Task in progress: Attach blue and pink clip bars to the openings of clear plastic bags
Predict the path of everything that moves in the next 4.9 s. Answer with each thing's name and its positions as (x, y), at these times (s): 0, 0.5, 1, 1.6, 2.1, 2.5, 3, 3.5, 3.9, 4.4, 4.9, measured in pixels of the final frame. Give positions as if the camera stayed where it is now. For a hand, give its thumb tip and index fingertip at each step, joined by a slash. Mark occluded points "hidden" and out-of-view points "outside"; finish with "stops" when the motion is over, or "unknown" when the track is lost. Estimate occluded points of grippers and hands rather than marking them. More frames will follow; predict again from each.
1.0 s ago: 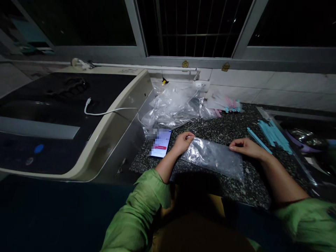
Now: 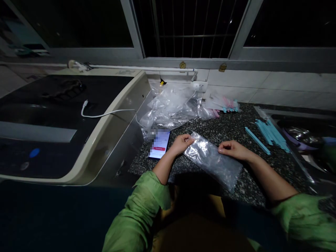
clear plastic bag: (213, 160) (210, 160) (205, 156) (203, 154) (197, 162) (203, 161) (200, 159) (202, 157) (202, 158) (200, 160) (198, 154)
left hand: (196, 140)/(192, 142) (194, 138)/(190, 141) (184, 134)/(184, 136) (190, 132)/(188, 137) (196, 138)/(191, 139) (201, 144)/(196, 147) (203, 146)/(198, 148) (204, 151)/(197, 154) (204, 153)/(197, 155) (205, 144)/(199, 149) (198, 139)/(195, 142)
right hand: (218, 151)/(221, 154) (216, 153)/(223, 157) (201, 138)/(204, 141) (205, 138)/(207, 140) (206, 143)/(207, 146) (210, 137)/(211, 140) (214, 136)/(212, 138) (211, 132)/(213, 134) (213, 131)/(215, 133) (209, 132)/(210, 133) (209, 139)/(212, 144)

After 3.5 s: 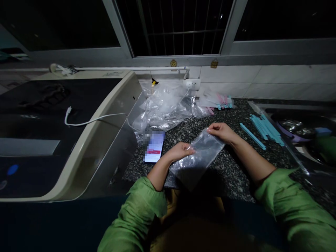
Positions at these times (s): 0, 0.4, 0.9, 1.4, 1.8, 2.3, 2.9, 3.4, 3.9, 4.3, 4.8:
clear plastic bag: (198, 158) (199, 158) (196, 161) (194, 155) (193, 155) (191, 157) (190, 160) (188, 162) stops
blue hinged clip bar: (253, 137) (253, 137) (253, 137) (253, 137) (247, 130) (248, 133) (219, 133) (198, 134) (194, 140) stops
left hand: (200, 152)/(193, 155) (200, 154)/(193, 156) (200, 145)/(195, 149) (193, 139)/(191, 143) (192, 139)/(189, 143) (191, 140)/(188, 143) (191, 142)/(193, 140) (189, 142)/(192, 140) (189, 143)/(189, 143) (190, 137)/(189, 141) (185, 132)/(189, 142)
right hand: (206, 131)/(208, 133) (208, 130)/(211, 132) (204, 131)/(205, 133) (205, 139)/(208, 143) (244, 129)/(250, 130) (246, 135)/(254, 136) (221, 135)/(224, 134) (201, 137)/(202, 136) (198, 143)/(198, 142) stops

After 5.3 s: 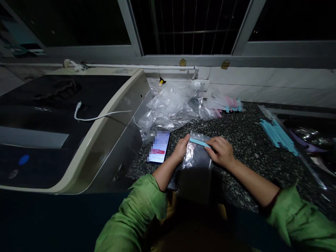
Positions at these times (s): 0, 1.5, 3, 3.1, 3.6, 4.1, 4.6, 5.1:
blue hinged clip bar: (201, 143) (202, 143) (206, 140) (207, 140) (214, 141) (221, 140) (222, 137) (223, 135)
left hand: (191, 133)/(193, 143) (190, 131)/(192, 141) (187, 130)/(191, 137) (187, 131)/(191, 137) (186, 131)/(190, 136) (185, 130)/(189, 135) (182, 129)/(188, 134) (182, 129)/(188, 135)
right hand: (205, 147)/(205, 144) (206, 146)/(205, 144) (216, 141)/(214, 138) (217, 140)/(215, 138) (223, 140)/(222, 137) (229, 137)/(230, 135) (233, 136)/(234, 130) (238, 132)/(237, 129)

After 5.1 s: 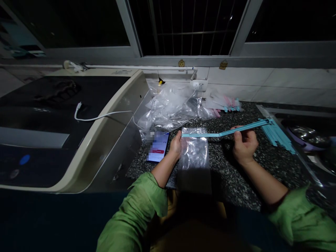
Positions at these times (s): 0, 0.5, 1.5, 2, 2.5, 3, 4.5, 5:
clear plastic bag: (194, 160) (186, 156) (186, 162) (186, 162) (187, 162) (193, 162) (194, 160) (194, 158)
blue hinged clip bar: (220, 134) (211, 132) (214, 141) (213, 146) (214, 145) (228, 137) (220, 143) (217, 138)
left hand: (181, 129)/(187, 134) (169, 128)/(175, 133) (174, 131)/(179, 137) (176, 132)/(180, 138) (184, 136)/(186, 140) (194, 140)/(193, 140) (193, 137)/(190, 143) (192, 135)/(190, 141)
right hand: (236, 131)/(234, 128) (225, 132)/(223, 130) (217, 138)/(218, 135) (206, 146)/(207, 141) (207, 145)/(209, 145) (219, 134)/(219, 135) (211, 141)/(212, 142) (218, 138)/(220, 137)

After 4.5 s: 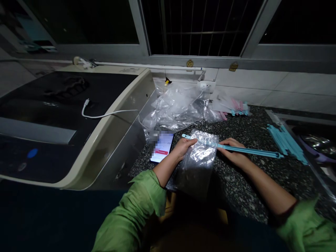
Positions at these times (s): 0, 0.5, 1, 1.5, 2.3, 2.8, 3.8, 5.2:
clear plastic bag: (198, 164) (199, 162) (200, 164) (201, 165) (199, 166) (198, 167) (199, 168) (200, 172)
blue hinged clip bar: (227, 148) (224, 142) (221, 144) (215, 143) (208, 143) (206, 143) (205, 143) (208, 151)
left hand: (199, 140)/(195, 146) (198, 138)/(195, 143) (200, 140)/(197, 146) (201, 141)/(197, 147) (201, 142)/(198, 148) (201, 143)/(198, 148) (202, 144)/(200, 147) (206, 146)/(203, 148)
right hand: (217, 146)/(218, 146) (226, 143)/(227, 142) (226, 145)/(228, 144) (223, 147)/(224, 145) (217, 151)/(216, 148) (215, 152)/(213, 148) (214, 151)/(211, 148) (213, 155)/(214, 156)

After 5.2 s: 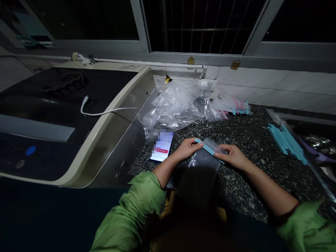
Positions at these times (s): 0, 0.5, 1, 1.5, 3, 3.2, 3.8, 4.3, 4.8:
clear plastic bag: (200, 171) (200, 170) (200, 170) (201, 167) (208, 156) (209, 154) (212, 151) (210, 145) (207, 143)
blue hinged clip bar: (209, 150) (208, 148) (208, 148) (208, 145) (213, 136) (216, 135) (220, 132) (218, 129) (213, 125)
left hand: (207, 144)/(203, 147) (204, 141)/(199, 144) (202, 141)/(198, 144) (200, 137)/(197, 141) (207, 144)/(201, 153) (207, 144)/(199, 154) (208, 146)/(200, 155) (197, 148)/(193, 154) (193, 148)/(190, 154)
right hand: (213, 154)/(214, 155) (212, 152)/(214, 154) (213, 153)/(215, 154) (214, 149)/(214, 144) (221, 143)/(220, 141) (223, 141)/(223, 141) (227, 139)/(226, 138) (224, 136)/(224, 136) (219, 131)/(219, 132)

